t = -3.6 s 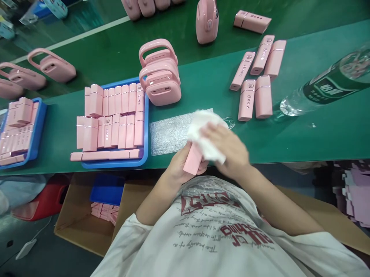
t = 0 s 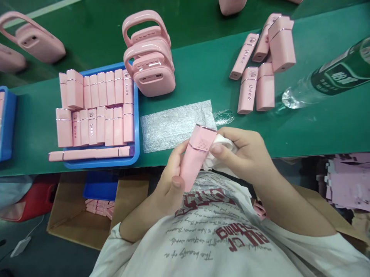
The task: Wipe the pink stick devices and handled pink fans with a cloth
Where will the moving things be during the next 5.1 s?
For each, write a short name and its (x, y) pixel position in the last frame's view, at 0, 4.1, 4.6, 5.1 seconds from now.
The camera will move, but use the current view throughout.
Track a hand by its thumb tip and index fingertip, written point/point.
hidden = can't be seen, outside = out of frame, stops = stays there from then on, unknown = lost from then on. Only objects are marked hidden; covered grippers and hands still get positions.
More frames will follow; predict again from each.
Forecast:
white wiping cloth: (221, 149) hidden (186, 139) (181, 139)
pink stick device: (196, 157) hidden (168, 193) (174, 189)
left hand: (176, 174)/(192, 138) (206, 151)/(210, 140) (184, 137)/(202, 137) (177, 135)/(201, 136)

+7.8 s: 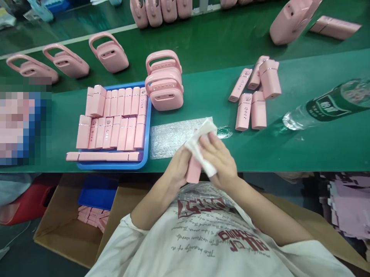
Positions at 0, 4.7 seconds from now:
white wiping cloth: (202, 142) (302, 70)
pink fan with handle: (111, 55) (179, 130)
right hand: (199, 176)/(188, 158) (266, 67)/(274, 88)

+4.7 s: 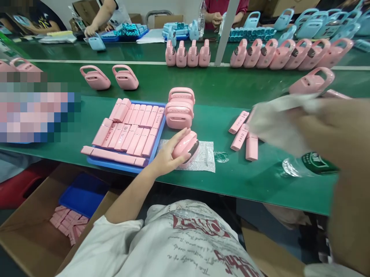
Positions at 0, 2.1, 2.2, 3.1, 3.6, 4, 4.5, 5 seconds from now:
white wiping cloth: (280, 123) (237, 170) (239, 172) (228, 164) (221, 159) (231, 161) (213, 145) (192, 165)
pink fan with handle: (186, 146) (191, 168) (191, 171) (197, 180) (199, 185) (199, 189) (211, 185) (207, 153)
left hand: (188, 152)/(189, 128) (166, 141)/(169, 164) (166, 143)/(169, 166) (179, 149)/(173, 170) (184, 151)/(180, 171) (180, 143)/(172, 173) (200, 159)/(206, 173) (184, 136)/(203, 138)
right hand: (257, 115)/(263, 130) (252, 188)/(233, 157) (247, 198)/(227, 166) unknown

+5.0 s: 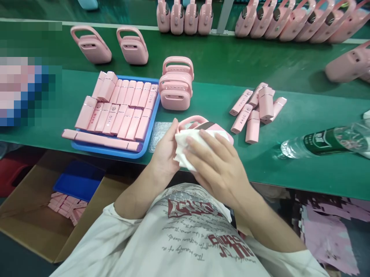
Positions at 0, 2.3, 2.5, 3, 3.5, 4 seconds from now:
white wiping cloth: (191, 148) (247, 103) (213, 73) (216, 44) (244, 105) (225, 124)
pink stick device: (266, 103) (236, 85) (208, 63) (196, 56) stops
pink fan with handle: (207, 135) (170, 44) (171, 43) (176, 43) stops
pink fan with handle: (134, 48) (134, 48) (134, 48) (141, 48) (161, 93) (187, 134)
left hand: (182, 115)/(203, 117) (176, 36)/(172, 37) (171, 34)/(166, 33) (136, 36)/(135, 33) (166, 50)/(168, 59) (192, 116)/(207, 119)
right hand: (192, 168)/(183, 154) (241, 93)/(239, 103) (208, 66)/(211, 72) (221, 26)/(220, 41) (260, 90)/(251, 89) (245, 109)/(225, 107)

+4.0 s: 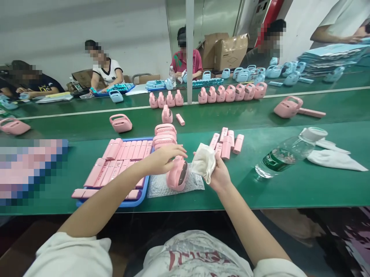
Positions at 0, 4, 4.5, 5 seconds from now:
white wiping cloth: (203, 162) (187, 187) hidden hidden
left hand: (178, 161)/(189, 160) (169, 193)/(176, 170) (179, 193)/(174, 169) (186, 194)/(175, 168)
right hand: (212, 149)/(200, 150) (177, 202)/(183, 176) unknown

